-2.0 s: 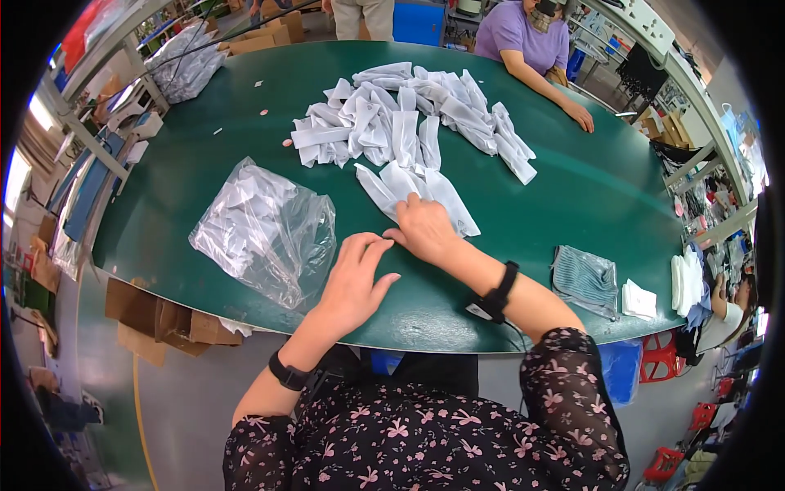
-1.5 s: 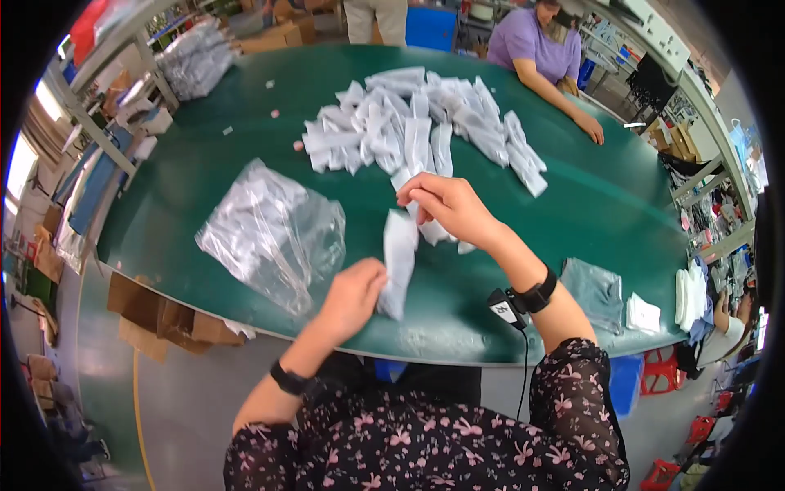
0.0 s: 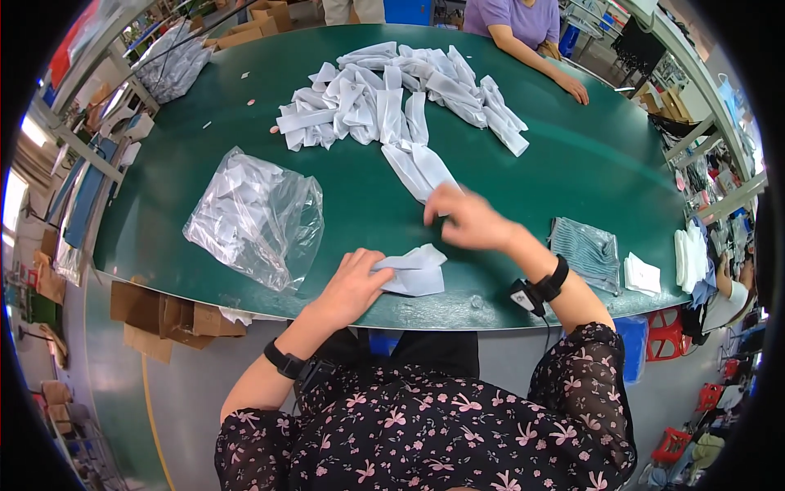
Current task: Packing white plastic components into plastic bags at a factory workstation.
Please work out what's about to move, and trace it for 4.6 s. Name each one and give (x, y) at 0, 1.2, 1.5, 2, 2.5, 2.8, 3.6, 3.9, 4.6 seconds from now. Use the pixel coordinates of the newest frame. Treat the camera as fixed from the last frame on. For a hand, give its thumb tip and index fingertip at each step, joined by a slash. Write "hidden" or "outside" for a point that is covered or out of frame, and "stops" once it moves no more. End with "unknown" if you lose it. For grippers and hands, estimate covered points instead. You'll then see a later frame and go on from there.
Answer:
bundle of white wrapped components: (410, 271) (412, 274) (401, 271) (413, 283) (416, 277) (414, 269) (401, 260) (400, 257) (355, 241)
white wrapped component: (412, 284) (413, 292) (403, 289) (411, 308) (414, 301) (413, 297) hidden hidden hidden
white wrapped component: (406, 172) (395, 188) (386, 237) (416, 257) (419, 248) (415, 250) hidden hidden hidden
white wrapped component: (417, 118) (417, 118) (417, 118) (427, 130) (403, 211) (409, 234) hidden hidden hidden
left hand: (381, 291)/(391, 271) (386, 303)/(398, 263) (378, 288)/(384, 247) (388, 308)/(392, 257) (390, 297)/(395, 240) (390, 296)/(395, 244) (375, 245)/(382, 222) (376, 242)/(387, 222) (281, 237)/(274, 235)
right hand: (447, 235)/(437, 230) (412, 167)/(403, 161) (423, 226)/(416, 218) (437, 122)/(427, 116) (435, 217)/(442, 209) (438, 236)/(437, 227) (404, 292)/(391, 236) (410, 286)/(394, 238) (385, 266)/(367, 213)

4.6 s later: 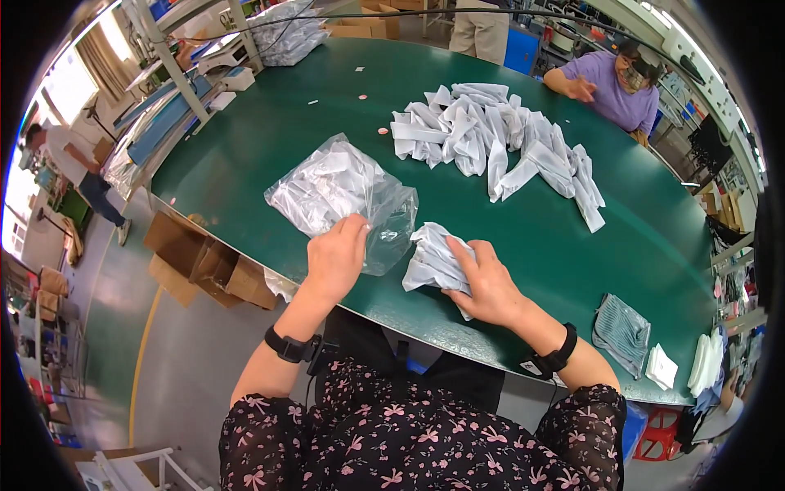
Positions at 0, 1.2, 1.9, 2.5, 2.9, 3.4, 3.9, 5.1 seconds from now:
clear plastic bag of white components: (341, 200) (356, 205) (346, 198) (345, 197) (338, 198) (331, 194) (320, 189) (338, 188)
bundle of white wrapped components: (438, 260) (490, 229) (490, 229) (490, 229) (490, 229) (490, 229) (490, 229) (492, 237)
left hand: (368, 233)/(363, 229) (319, 182)/(304, 164) (322, 195)/(307, 165) (321, 192)/(307, 164) (324, 198)/(323, 185) (319, 196)/(313, 181) (379, 254)/(379, 241) (415, 308)/(419, 285)
right hand: (452, 291)/(455, 238) (361, 222)/(353, 209) (345, 174)/(351, 165) (336, 178)/(337, 167) (344, 184)/(343, 176) (343, 191)/(342, 180) (340, 223)/(341, 213) (478, 241)/(489, 201)

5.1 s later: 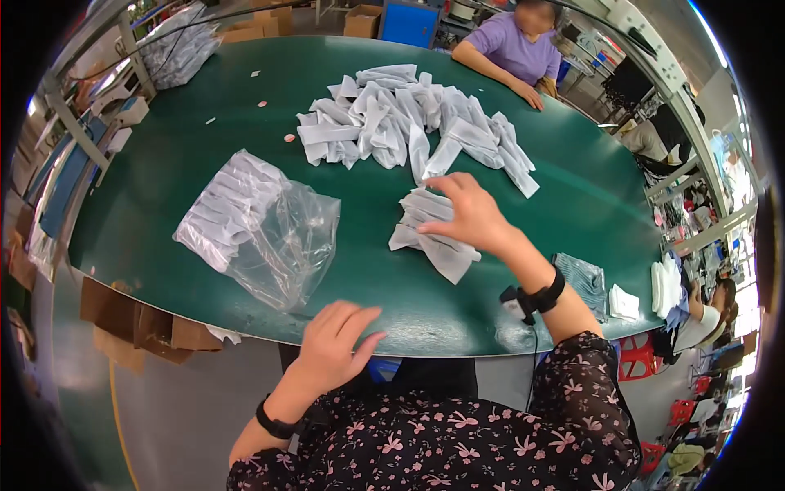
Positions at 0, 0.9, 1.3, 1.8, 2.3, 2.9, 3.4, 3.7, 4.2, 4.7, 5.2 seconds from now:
clear plastic bag of white components: (258, 228) (258, 228) (240, 222) (242, 208) (271, 217) stops
bundle of white wrapped components: (433, 233) (423, 240) (305, 255) (233, 193) hidden hidden hidden hidden hidden hidden hidden
white wrapped component: hidden hidden hidden hidden hidden hidden (400, 216) (436, 250) (431, 323) (448, 319) (439, 321)
white wrapped component: hidden hidden hidden hidden hidden hidden hidden hidden hidden (422, 284) (438, 300)
left hand: (374, 328)/(372, 306) (357, 278)/(350, 228) (276, 254)/(274, 246) (298, 255)/(297, 243) (325, 334)/(330, 317) (406, 301)/(410, 271) (390, 240)/(380, 209) (410, 242)/(402, 216) (414, 328)/(416, 313) (426, 326)/(427, 313) (417, 330)/(414, 303)
right hand: (417, 239)/(420, 195) (434, 268)/(434, 217) (315, 280)/(304, 228) (233, 208)/(232, 161) (446, 149)/(457, 131) (435, 148)/(446, 132) (403, 238)/(405, 207) (434, 214)/(431, 207) (395, 242)/(395, 224) (436, 276)/(444, 280) (400, 197)/(394, 193)

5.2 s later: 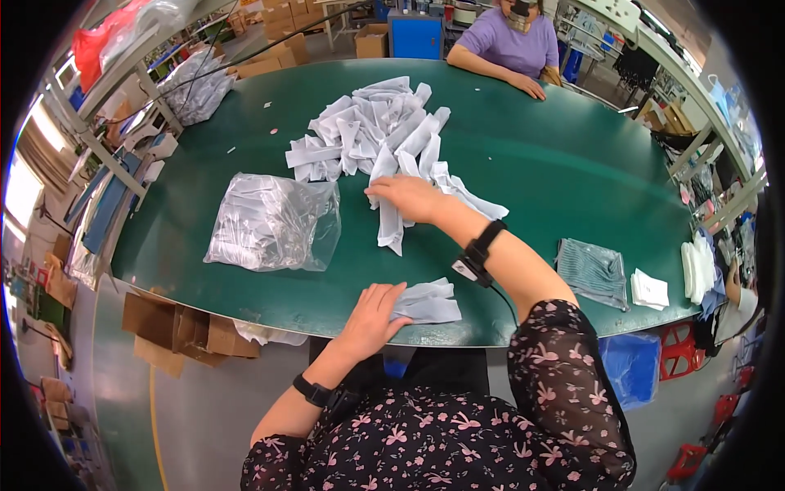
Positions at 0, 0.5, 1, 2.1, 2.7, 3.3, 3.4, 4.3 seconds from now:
bundle of white wrapped components: (426, 302) (413, 310) (413, 307) (433, 309) (439, 302) (438, 290) (439, 289) (431, 287)
white wrapped component: (427, 312) (419, 317) (419, 321) (434, 331) (438, 333) hidden hidden hidden
white wrapped component: (390, 223) (389, 280) (411, 290) hidden hidden hidden hidden hidden
white wrapped component: (481, 239) (481, 239) (481, 239) (462, 235) (444, 270) (443, 260) (444, 258) (432, 258)
left hand: (406, 321)/(400, 294) (399, 324)/(395, 299) (396, 331)/(397, 300) (415, 333)/(425, 282) (417, 330)/(432, 280) (426, 323)/(429, 255) (428, 319)/(427, 250) (400, 271)/(406, 240)
right hand: (384, 198)/(379, 195) (415, 275)/(415, 264) (442, 285)/(433, 275) (478, 255)/(482, 248) (487, 262)/(477, 252) (447, 325)/(443, 270) (446, 331)/(441, 268) unknown

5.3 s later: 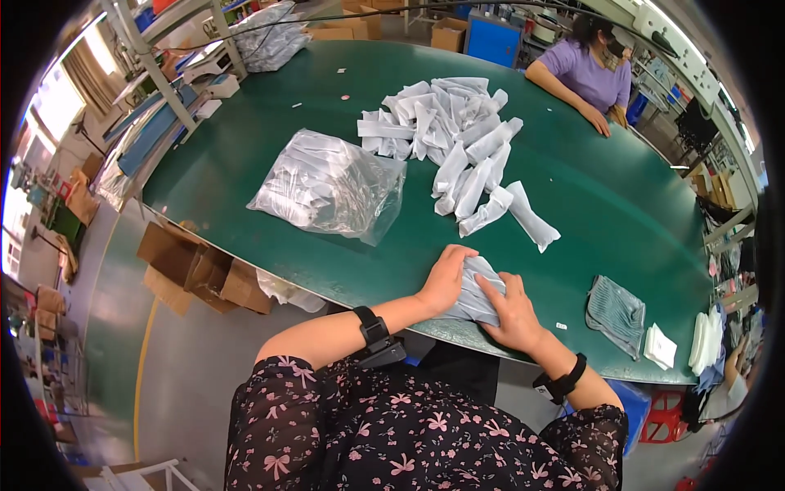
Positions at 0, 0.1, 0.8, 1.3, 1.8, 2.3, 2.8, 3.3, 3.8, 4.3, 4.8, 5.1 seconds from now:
clear plastic bag of white components: (329, 185) (329, 185) (320, 178) (303, 176) (306, 187) (301, 189) (319, 199) (326, 195) (320, 198) (314, 198) (309, 192) (309, 192)
bundle of white wrapped components: (476, 291) (477, 287) (404, 228) (344, 186) (308, 189) hidden hidden hidden hidden hidden hidden hidden
left hand: (459, 264)/(473, 251) (459, 261)/(472, 247) (344, 210)/(338, 209) (336, 205)/(332, 205) (353, 235)/(352, 232) (349, 240)/(343, 237) (261, 190)/(246, 180) (275, 183)/(257, 170) (275, 177)/(265, 159) (270, 177)/(269, 160) (307, 242)/(312, 213) (412, 283)/(425, 257)
right hand: (483, 321)/(478, 276) (484, 319)/(478, 274) (411, 239)/(400, 208) (339, 188)/(332, 188) (298, 221)/(305, 180) (306, 219)/(311, 180) (311, 194)/(302, 184) (312, 189)/(311, 180) (321, 182)/(321, 174) (292, 228)/(301, 224) (423, 206)/(413, 195) (472, 207)/(462, 187)

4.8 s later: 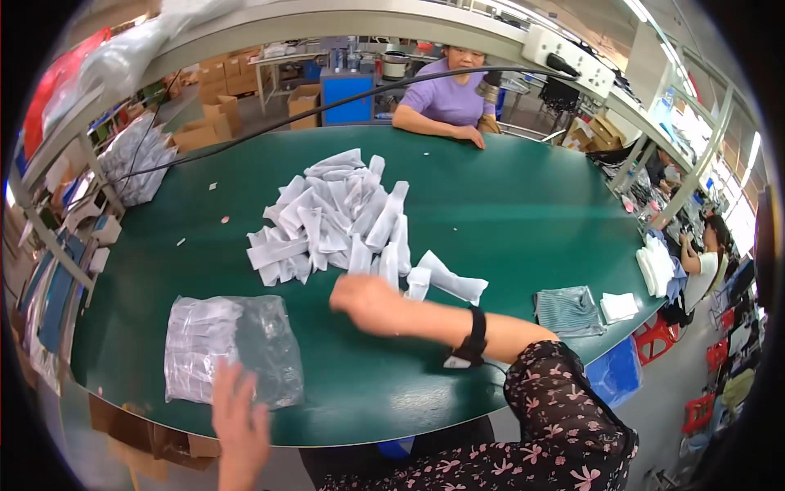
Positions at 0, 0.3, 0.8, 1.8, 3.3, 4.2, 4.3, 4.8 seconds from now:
white wrapped component: hidden (369, 306) (365, 346) (420, 407) (415, 396) (434, 404) stops
white wrapped component: (417, 285) (417, 285) (417, 285) (399, 325) (413, 381) (429, 390) stops
white wrapped component: hidden (358, 295) (375, 295) (375, 295) (412, 359) (427, 367) (428, 365) (429, 377)
white wrapped component: (453, 280) (453, 280) (453, 280) (453, 280) (445, 275) (420, 316) (415, 315) (428, 361)
left hand: (260, 405)/(250, 377) (377, 401)/(378, 375) (382, 362)/(377, 327) (398, 427)/(399, 409) (395, 409)/(397, 375) (410, 416)/(410, 375) stops
right hand: (349, 316)/(335, 310) (394, 289)/(377, 274) (398, 327)/(389, 313) (421, 332)/(422, 322) (450, 279)/(454, 263) (453, 290)/(453, 277) (446, 307)/(441, 295) (424, 259)/(410, 258)

